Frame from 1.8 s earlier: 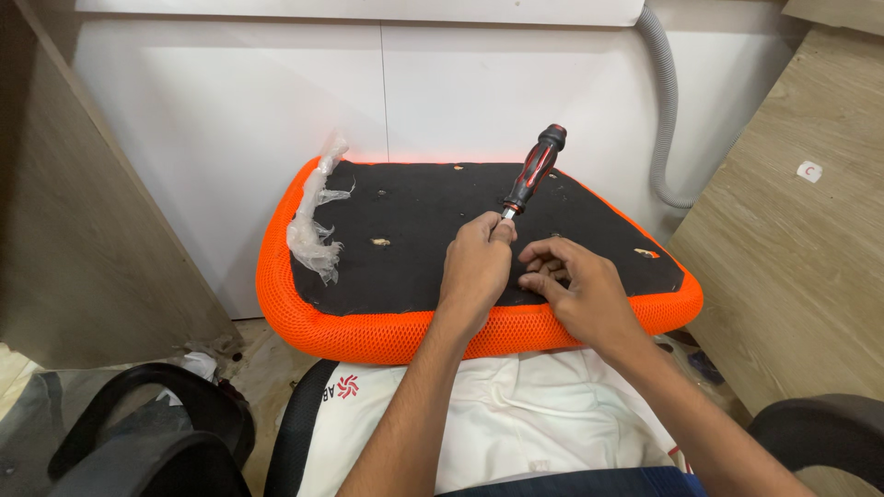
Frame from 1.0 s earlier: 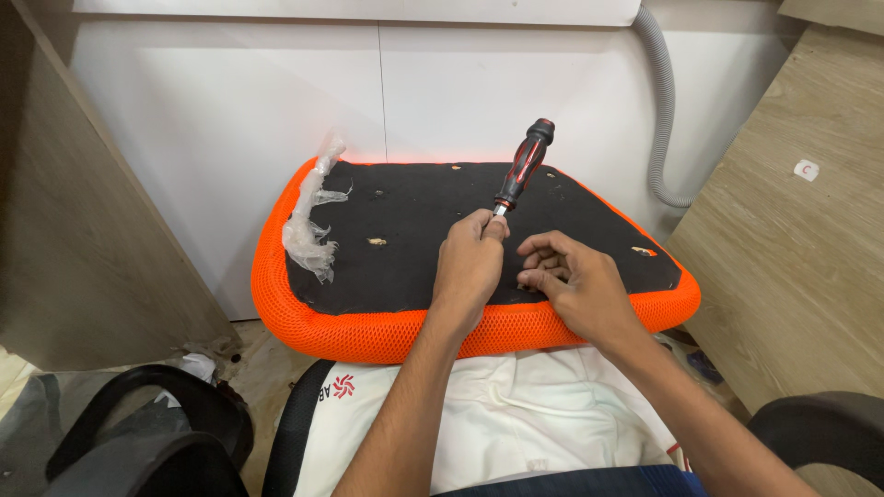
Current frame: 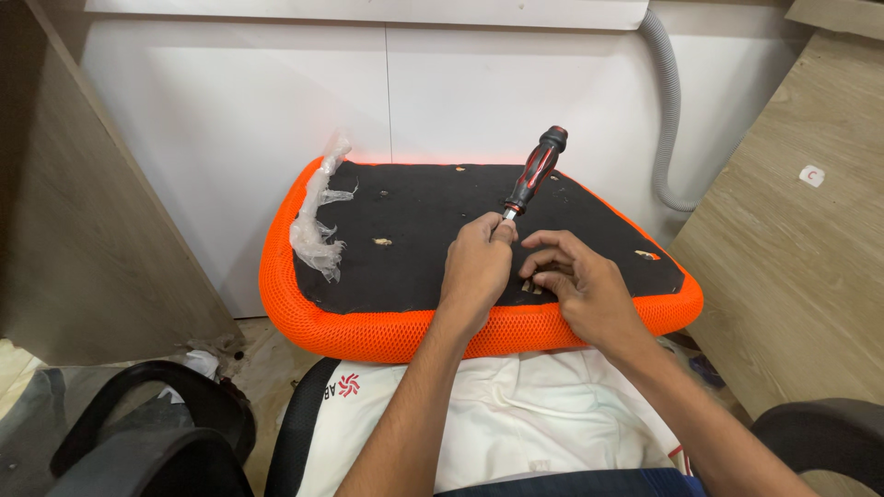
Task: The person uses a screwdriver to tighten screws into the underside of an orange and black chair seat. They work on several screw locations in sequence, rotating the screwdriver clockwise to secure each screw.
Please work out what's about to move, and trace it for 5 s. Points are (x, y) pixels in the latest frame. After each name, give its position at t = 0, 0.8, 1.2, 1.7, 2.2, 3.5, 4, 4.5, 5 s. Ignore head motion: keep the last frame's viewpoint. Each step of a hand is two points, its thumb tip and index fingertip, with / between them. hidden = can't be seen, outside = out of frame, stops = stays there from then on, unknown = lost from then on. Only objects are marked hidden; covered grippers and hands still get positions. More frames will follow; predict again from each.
red and black screwdriver: (528, 182) (527, 181) (527, 181) (527, 181) (530, 180) (513, 173) (291, 155) (250, 256) (243, 236)
small dark screw: hidden hidden hidden hidden (537, 273) (519, 253) (511, 257) (504, 260) (497, 263)
left hand: (507, 224)/(516, 247) (507, 224)/(516, 244) (507, 224)/(516, 248) (506, 223)/(515, 247) (508, 225)/(517, 247) (494, 218)/(503, 243) (335, 196)/(318, 209) (305, 255)/(301, 261) (299, 262)/(294, 251)
right hand: (543, 279)/(523, 248) (543, 279)/(526, 248) (520, 279)/(523, 240) (544, 278)/(523, 256) (523, 285)/(529, 261) (520, 264)/(509, 268) (480, 270)/(475, 264) (482, 259)/(480, 253) (491, 248)/(488, 249)

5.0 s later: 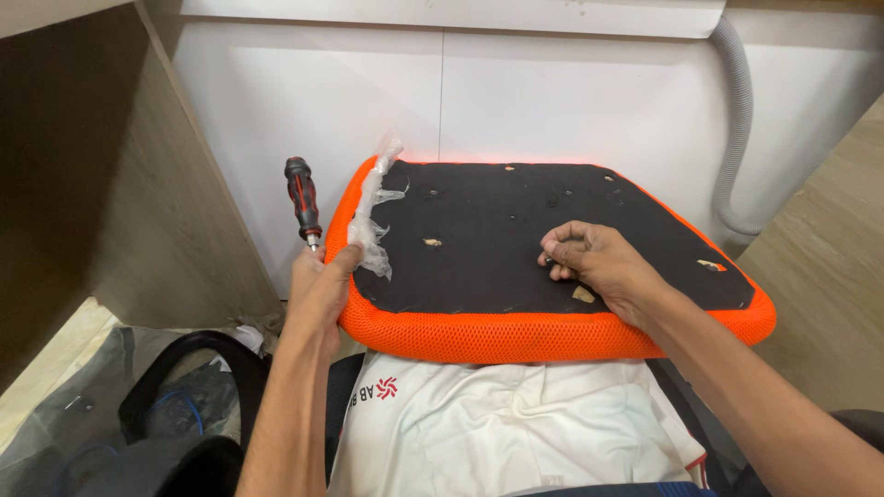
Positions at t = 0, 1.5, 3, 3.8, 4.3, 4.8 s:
red and black screwdriver: (307, 217) (406, 140) (402, 191) (389, 166) (392, 167) (412, 154)
orange and black chair seat: (536, 251) (580, 228) stops
small dark screw: (548, 261) hidden hidden (442, 223) (438, 220) hidden
left hand: (356, 246)/(351, 235) (424, 173)/(428, 204) (419, 208)/(418, 236) (396, 198)/(417, 219) (399, 197)/(420, 216) (419, 184)/(438, 207)
right hand: (544, 246)/(540, 247) (447, 233)/(451, 219) (431, 228)/(444, 229) (431, 231)/(439, 223) (428, 229)/(443, 222) (446, 215)/(461, 214)

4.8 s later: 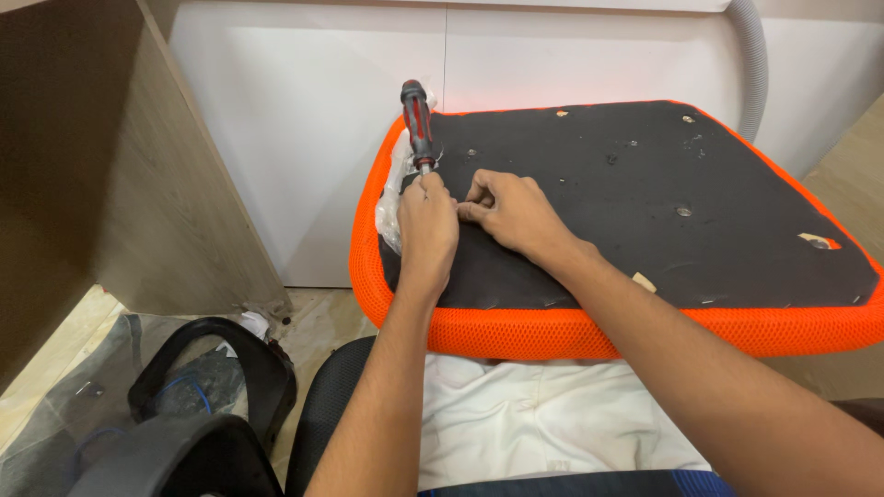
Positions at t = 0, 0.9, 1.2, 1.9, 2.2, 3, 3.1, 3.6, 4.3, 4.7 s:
red and black screwdriver: (421, 141) (445, 113) (446, 92) (450, 95) (438, 96) (450, 97) (444, 110) (540, 73) (498, 77) (475, 76)
left hand: (429, 175)/(451, 198) (449, 155)/(470, 167) (451, 151)/(471, 154) (459, 149)/(474, 147) (456, 147)/(474, 147) (468, 149)/(484, 142) (464, 162)/(476, 149) (490, 198)/(472, 166) (494, 182)/(473, 158) (485, 174)/(479, 173)
right hand: (459, 208)/(476, 206) (479, 198)/(490, 195) (476, 195)/(483, 194) (479, 197)/(483, 191) (476, 194)/(484, 195) (486, 168)/(476, 168) (491, 164)/(480, 166) (496, 144)/(492, 141) (478, 156)/(480, 153) (476, 150)/(471, 143)

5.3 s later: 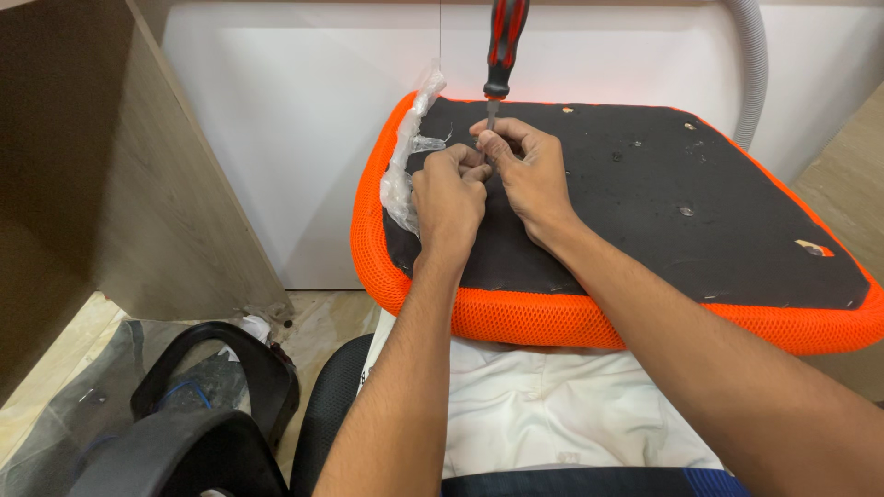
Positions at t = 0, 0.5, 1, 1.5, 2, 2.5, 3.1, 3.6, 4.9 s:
red and black screwdriver: (500, 69) (483, 72) (497, 72) (476, 74) (484, 76) (497, 73) (495, 78) (480, 77) (488, 74)

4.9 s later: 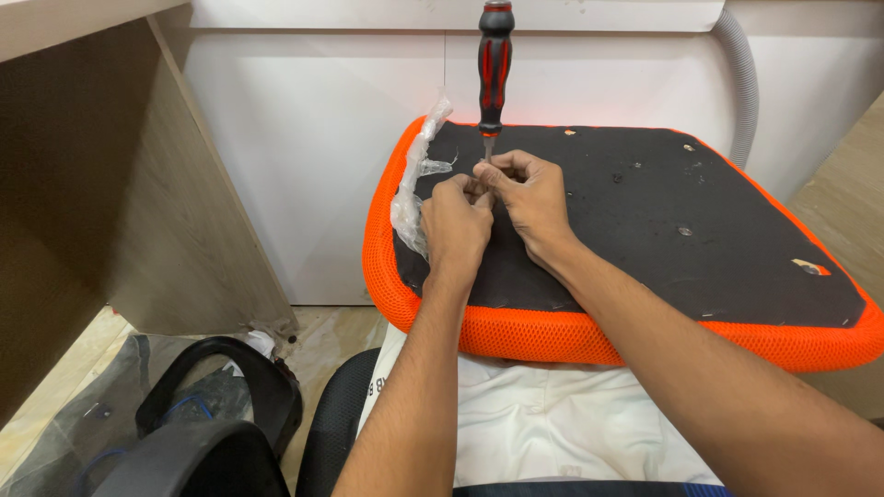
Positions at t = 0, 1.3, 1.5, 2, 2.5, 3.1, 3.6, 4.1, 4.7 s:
red and black screwdriver: (492, 105) (511, 99) (503, 99) (490, 99) (483, 102) (496, 102) (487, 101) (492, 103) (504, 106)

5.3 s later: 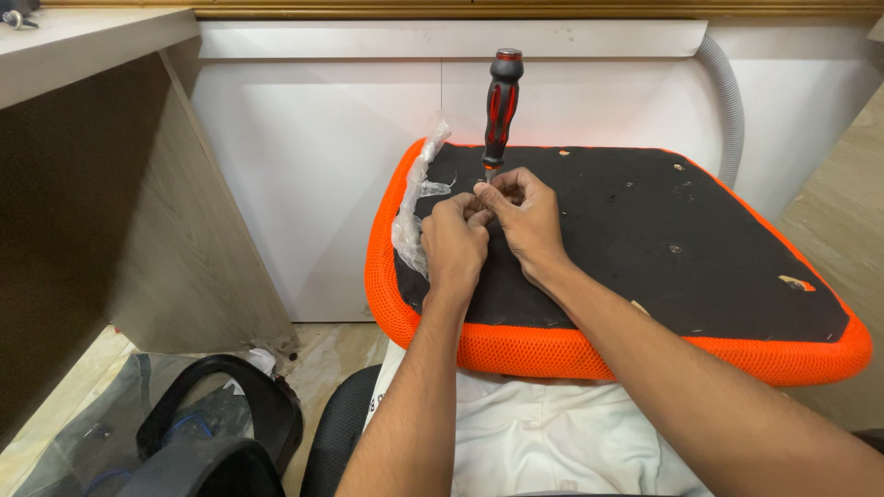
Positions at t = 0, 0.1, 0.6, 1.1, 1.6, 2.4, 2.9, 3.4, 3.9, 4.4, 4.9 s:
right hand: (478, 186)/(484, 187) (478, 186)/(478, 185) (481, 185)/(477, 189) (478, 187)/(478, 193) (475, 188)/(478, 193) (479, 187)/(484, 195) (478, 188)/(482, 194) (479, 186)/(484, 194) (480, 189)/(479, 193) (480, 187)/(474, 191) (496, 171)/(484, 157)

